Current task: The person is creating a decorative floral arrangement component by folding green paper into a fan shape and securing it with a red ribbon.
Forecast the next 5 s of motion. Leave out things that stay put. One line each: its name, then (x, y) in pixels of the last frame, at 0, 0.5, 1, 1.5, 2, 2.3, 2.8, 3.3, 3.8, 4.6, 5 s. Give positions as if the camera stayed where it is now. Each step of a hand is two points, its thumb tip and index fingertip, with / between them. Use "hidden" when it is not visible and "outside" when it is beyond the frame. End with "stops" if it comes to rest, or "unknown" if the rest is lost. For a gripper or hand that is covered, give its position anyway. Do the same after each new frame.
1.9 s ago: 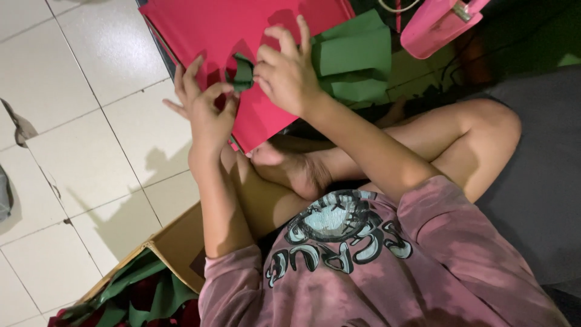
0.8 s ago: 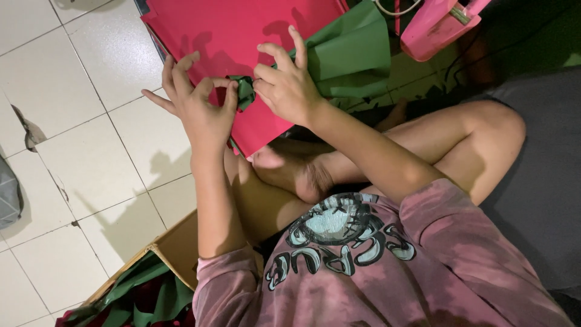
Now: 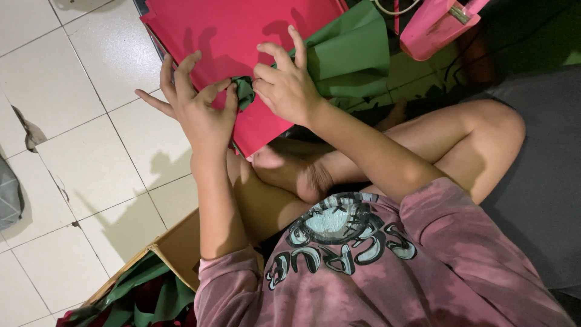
green and red gathered paper wrapper: (329, 62) (328, 61) (329, 62) (328, 61) (327, 63) (328, 62) (328, 62) (382, 93) (432, 154) (308, 152) (310, 169)
left hand: (236, 87)/(232, 83) (236, 60)/(229, 72) (243, 62)/(234, 73) (244, 86)/(238, 76) (232, 60)/(237, 99) (231, 84)/(219, 87) (253, 93)/(246, 91) (237, 138)/(237, 134) (329, 165)/(320, 149) (242, 177)/(234, 163) (233, 189)/(233, 183)
right hand: (254, 82)/(261, 84) (253, 80)/(261, 84) (255, 82)/(260, 86) (254, 79)/(259, 83) (256, 82)/(261, 86) (256, 80)/(260, 83) (256, 82)/(262, 82) (284, 96)/(291, 98) (348, 176)/(351, 172) (403, 202)/(406, 206) (375, 191)/(396, 187)

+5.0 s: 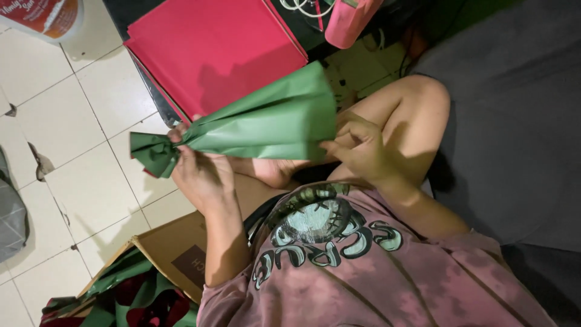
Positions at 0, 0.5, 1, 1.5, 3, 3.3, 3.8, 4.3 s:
green and red gathered paper wrapper: (247, 125) (244, 143) (290, 149) (318, 130) (412, 113) (415, 118) (351, 145) (327, 216)
left hand: (176, 144)/(176, 138) (180, 149)/(172, 146) (256, 131)/(213, 135) (301, 143)/(293, 134) (315, 3)/(313, 23) (305, 16)/(296, 29) (315, 162)/(301, 168) (306, 199)/(287, 216)
right hand: (313, 148)/(332, 143) (326, 124)/(331, 134) (318, 156)/(318, 144) (301, 138)/(307, 134) (401, 120)/(418, 119) (403, 126)/(421, 111) (336, 132)/(351, 130) (299, 202)/(313, 194)

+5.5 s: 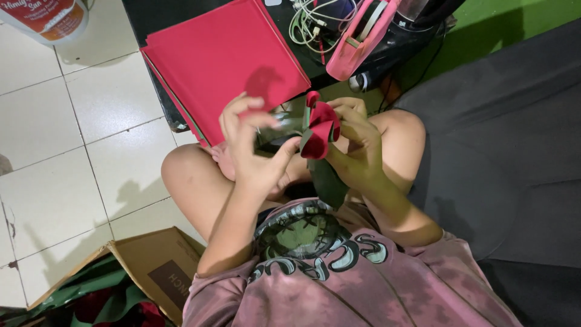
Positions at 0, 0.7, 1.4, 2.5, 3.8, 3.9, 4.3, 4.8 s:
green and red gathered paper wrapper: (322, 154) (316, 150) (300, 162) (293, 161) (325, 143) (324, 143) (323, 148) (318, 149)
left hand: (303, 135)/(278, 125) (298, 138)/(297, 133) (286, 137)/(281, 131) (284, 147)/(271, 163) (315, 156)/(309, 138) (314, 149)/(308, 138) (305, 140)/(309, 137) (305, 141)/(289, 145)
right hand: (306, 143)/(314, 142) (299, 139)/(312, 140) (299, 133)/(302, 133) (291, 195)/(292, 158) (300, 139)/(318, 133) (299, 142)/(318, 134) (305, 139)/(319, 135) (304, 140)/(311, 112)

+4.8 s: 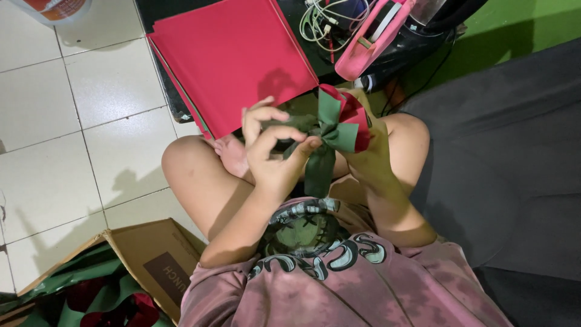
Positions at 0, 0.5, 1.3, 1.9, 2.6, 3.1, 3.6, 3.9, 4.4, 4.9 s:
green and red gathered paper wrapper: (331, 145) (325, 145) (247, 139) outside hidden hidden hidden hidden hidden hidden
red and green paper sheet: (233, 62) (233, 62) (233, 62) (233, 62) (233, 62) (233, 62) (233, 62) (233, 62) (233, 62) (213, 60)
left hand: (318, 137)/(300, 139) (319, 142)/(314, 137) (190, 112)/(196, 111) outside unknown
right hand: (318, 136)/(328, 108) (317, 131)/(337, 113) (337, 119)/(337, 97) (317, 127)/(315, 123) (305, 134)/(303, 131) (316, 136)/(315, 133) (317, 139)/(317, 138) (311, 135)/(311, 134) (288, 83)/(298, 73) (279, 82)/(291, 72)

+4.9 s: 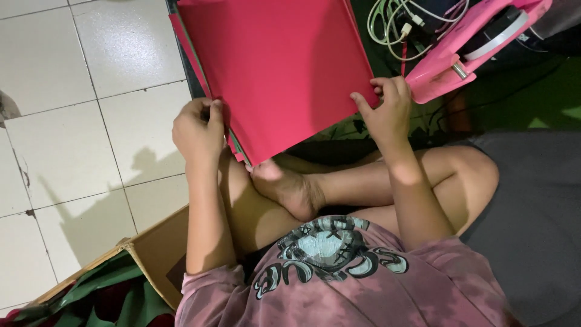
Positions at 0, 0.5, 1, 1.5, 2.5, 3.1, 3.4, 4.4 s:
red and green paper sheet: (280, 67) (279, 67) (283, 66) (300, 69) (294, 66) (293, 67) (294, 65) (307, 67)
left hand: (217, 105)/(215, 110) (227, 103)/(216, 111) (222, 95)/(216, 96) (244, 80)/(242, 77) (251, 64)/(246, 33) (258, 65)/(232, 4) (258, 62)/(242, 20) (257, 78)/(241, 8)
right hand: (352, 94)/(371, 84) (355, 97)/(373, 85) (358, 99)/(376, 82) (356, 100)/(374, 82) (350, 98)/(350, 80) outside (242, 4)/outside (281, 81)/(281, 69)

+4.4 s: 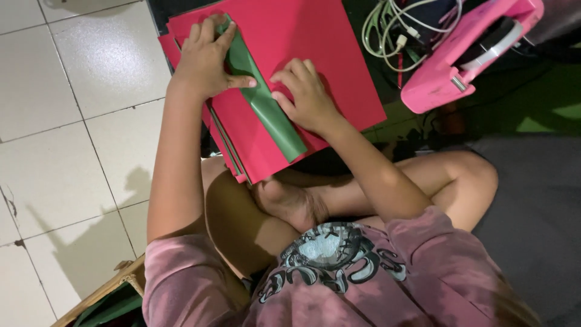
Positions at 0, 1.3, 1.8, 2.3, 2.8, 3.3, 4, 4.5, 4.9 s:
red and green paper sheet: (300, 77) (286, 81) (273, 85) (277, 85) stops
left hand: (250, 90)/(231, 23) (255, 89)/(232, 19) (242, 88)/(234, 22) (248, 91)/(234, 13) (249, 94)/(235, 10) (250, 94)/(237, 6) (253, 88)/(238, 9) (251, 51)/(236, 5) (253, 51)/(238, 5)
right hand: (275, 93)/(274, 81) (330, 112)/(339, 102) (279, 67)/(251, 36) (283, 73)/(263, 29) (286, 79)/(261, 44) (276, 71)/(257, 35) (279, 76)/(257, 38) (282, 78)/(259, 14) (281, 80)/(252, 28)

